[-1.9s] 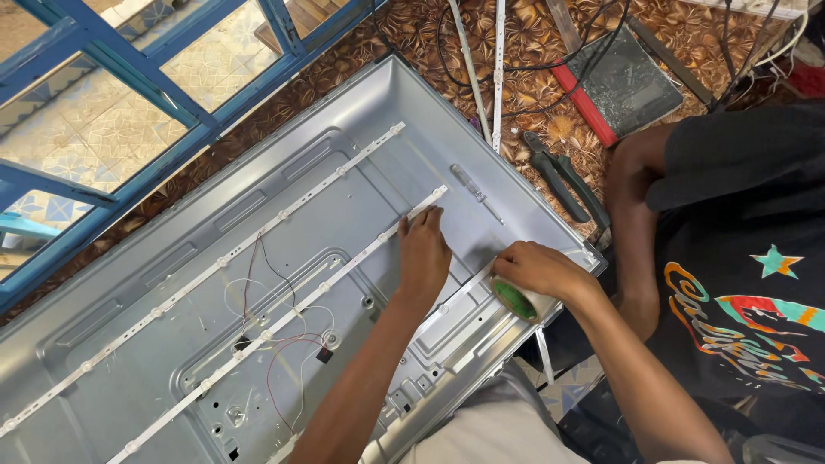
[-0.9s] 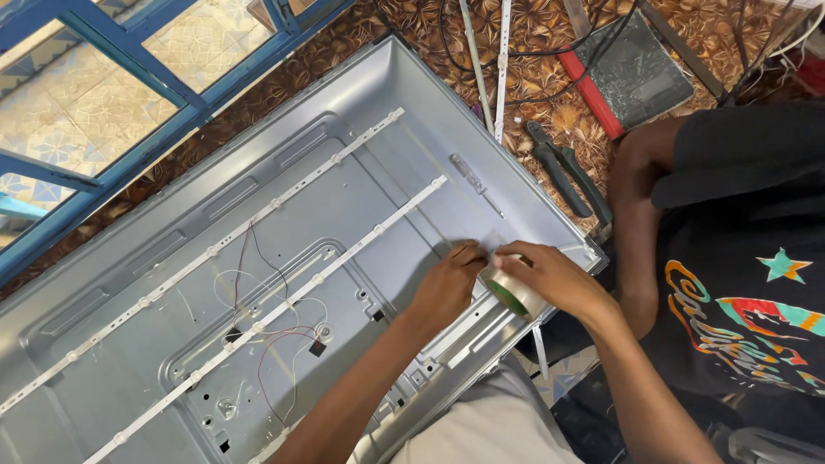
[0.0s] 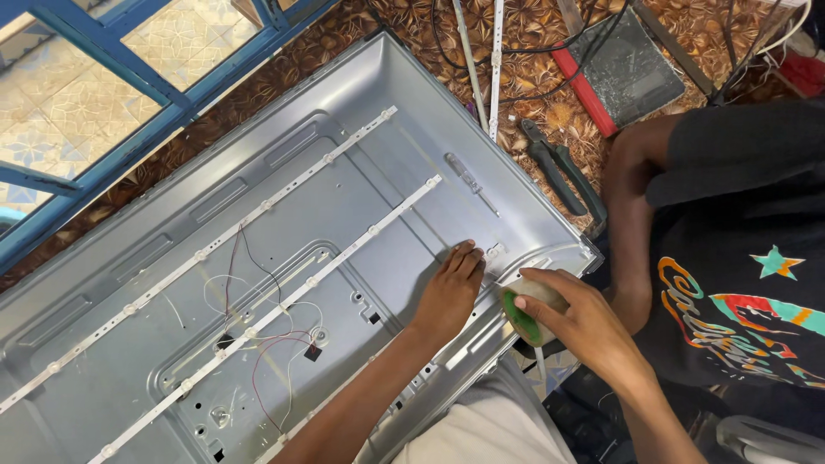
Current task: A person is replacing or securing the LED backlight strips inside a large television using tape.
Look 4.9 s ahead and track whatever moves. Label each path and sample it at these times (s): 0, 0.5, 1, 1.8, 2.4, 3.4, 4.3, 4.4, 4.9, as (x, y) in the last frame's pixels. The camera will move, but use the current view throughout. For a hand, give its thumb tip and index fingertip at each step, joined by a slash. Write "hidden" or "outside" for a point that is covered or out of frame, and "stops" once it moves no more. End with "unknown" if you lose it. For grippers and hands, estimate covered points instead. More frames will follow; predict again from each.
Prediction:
clear tape roll with green core: (531, 313) (524, 306) (528, 308) (529, 307) (521, 307) (519, 306) (512, 299) (511, 296) (506, 287)
left hand: (474, 279)/(483, 262) (473, 283)/(483, 267) (487, 266)/(482, 264) (473, 276)/(470, 265) (464, 268)/(470, 271) (450, 279)/(465, 271) (468, 262)/(459, 258) stops
right hand: (521, 300)/(521, 273) (515, 289)/(502, 267) (520, 299)/(507, 273) (523, 298)/(512, 271) (509, 294)/(499, 271) (504, 294)/(498, 272) (508, 284)/(496, 264) (507, 276)/(495, 260) (501, 264)/(491, 254)

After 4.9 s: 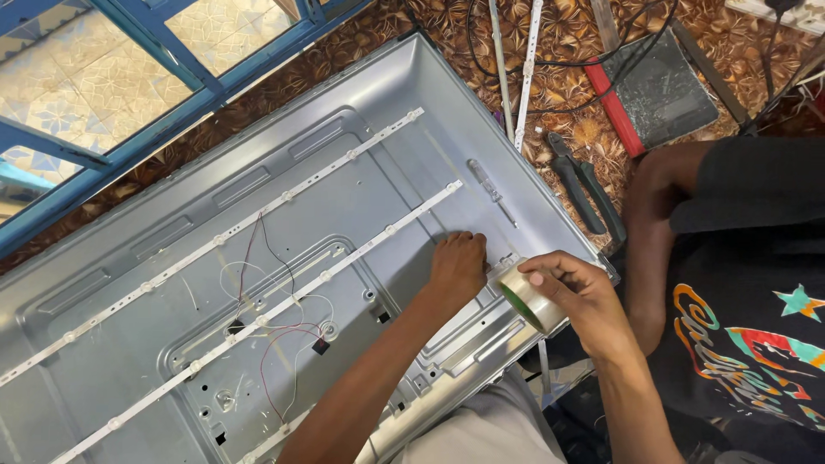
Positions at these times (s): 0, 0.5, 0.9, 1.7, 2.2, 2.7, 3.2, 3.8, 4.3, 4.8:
clear tape roll with green core: (531, 298) (538, 312) (541, 314) (541, 316) (539, 317) (540, 318) (538, 318) (537, 321) (536, 322) (532, 326)
left hand: (483, 268)/(477, 262) (482, 266)/(480, 265) (478, 265)/(476, 263) (483, 267)/(479, 266) (489, 261)/(480, 261) (491, 267)/(491, 256) (485, 269)/(490, 263) (492, 278)/(490, 268) stops
right hand: (529, 275)/(519, 263) (536, 289)/(525, 276) (541, 294)/(530, 281) (540, 294)/(529, 281) (538, 297)/(528, 281) (536, 296)/(525, 282) (536, 296)/(524, 282) (532, 299)/(522, 285) (528, 303)/(517, 286) (524, 308)/(514, 291)

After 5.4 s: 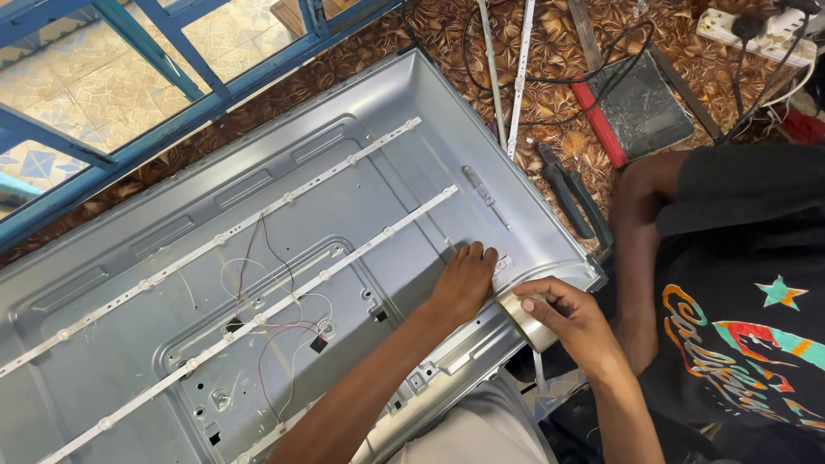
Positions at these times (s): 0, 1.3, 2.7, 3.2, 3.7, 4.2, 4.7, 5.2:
clear tape roll with green core: (527, 318) (537, 326) (512, 303) (524, 291) (516, 294) (512, 296) (511, 296) (519, 297)
clear-handled tester screwdriver: (483, 195) (483, 195) (483, 195) (483, 195) (483, 195) (480, 177) (494, 222) (495, 237)
left hand: (485, 284)/(487, 270) (482, 267)/(472, 255) (487, 259)/(476, 260) (497, 252)/(475, 261) (484, 290)/(501, 265) stops
right hand: (522, 299)/(513, 284) (536, 309)/(525, 294) (513, 304)/(500, 293) (526, 294)/(509, 284) (533, 310)/(529, 291) (489, 200)/(501, 186) (491, 234)/(492, 229) (497, 252)/(494, 253)

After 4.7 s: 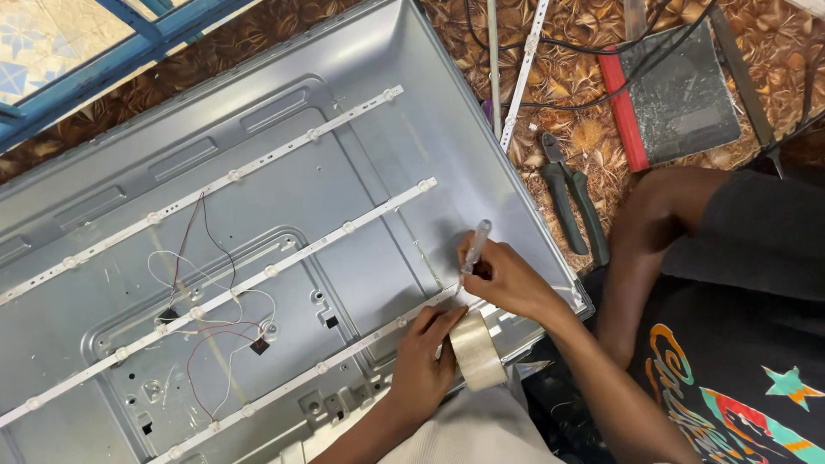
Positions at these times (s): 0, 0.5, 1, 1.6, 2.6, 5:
clear tape roll with green core: (476, 351) (486, 348) (489, 352) (488, 391) (442, 379) hidden
clear-handled tester screwdriver: (472, 255) (472, 267) (470, 272) (495, 265) (486, 288) hidden
left hand: (452, 336)/(466, 308) (451, 335)/(471, 308) (453, 337)/(476, 313) (474, 365)/(486, 343) (419, 357)/(430, 335) (610, 337)/(598, 343)
right hand: (464, 275)/(466, 267) (469, 291)/(468, 290) (474, 300)/(475, 303) (485, 292)/(484, 296) (465, 304)/(461, 307) unknown

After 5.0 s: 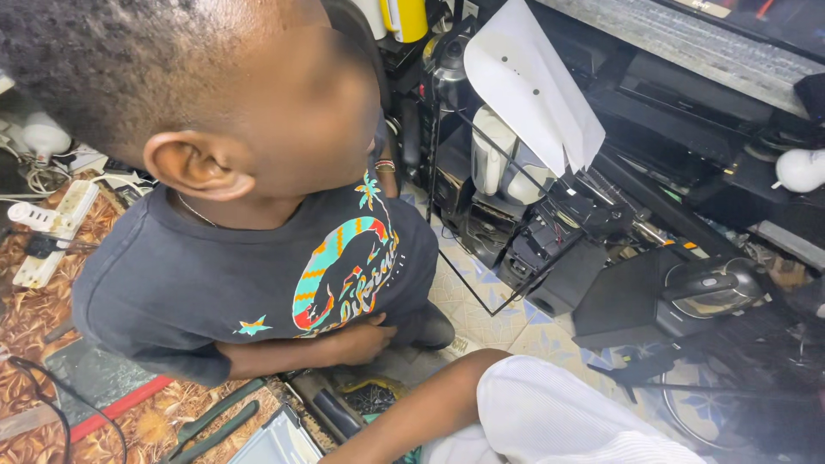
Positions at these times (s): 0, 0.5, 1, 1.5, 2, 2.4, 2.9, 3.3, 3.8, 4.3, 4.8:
left hand: (356, 339)/(368, 340) (360, 339)/(375, 331) outside outside outside outside outside outside outside outside outside

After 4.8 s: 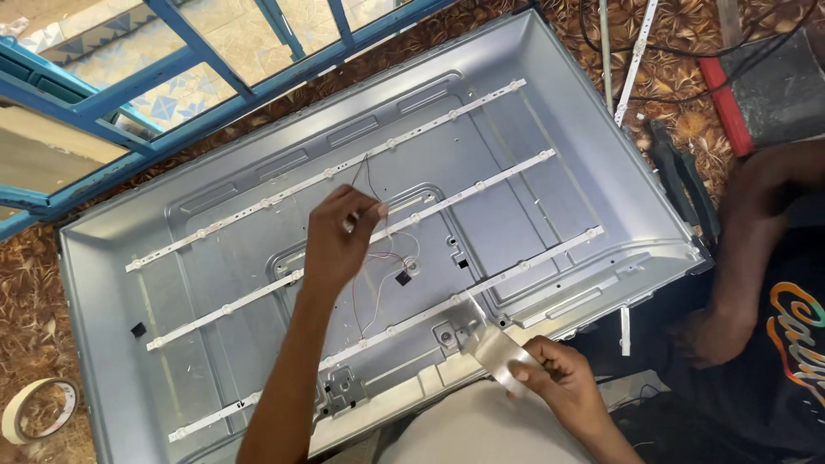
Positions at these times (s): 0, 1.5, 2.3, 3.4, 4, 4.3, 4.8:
clear tape roll with green core: (507, 362) (496, 262) (501, 254) stops
left hand: (392, 207)/(388, 223) (422, 122)/(420, 123) (426, 116)/(422, 120) (405, 131)/(420, 120) (420, 124)/(431, 125) (422, 124)/(429, 126) (418, 138)/(430, 134)
right hand: (512, 367)/(516, 378) (495, 274)/(502, 246) (500, 262)/(506, 236) stops

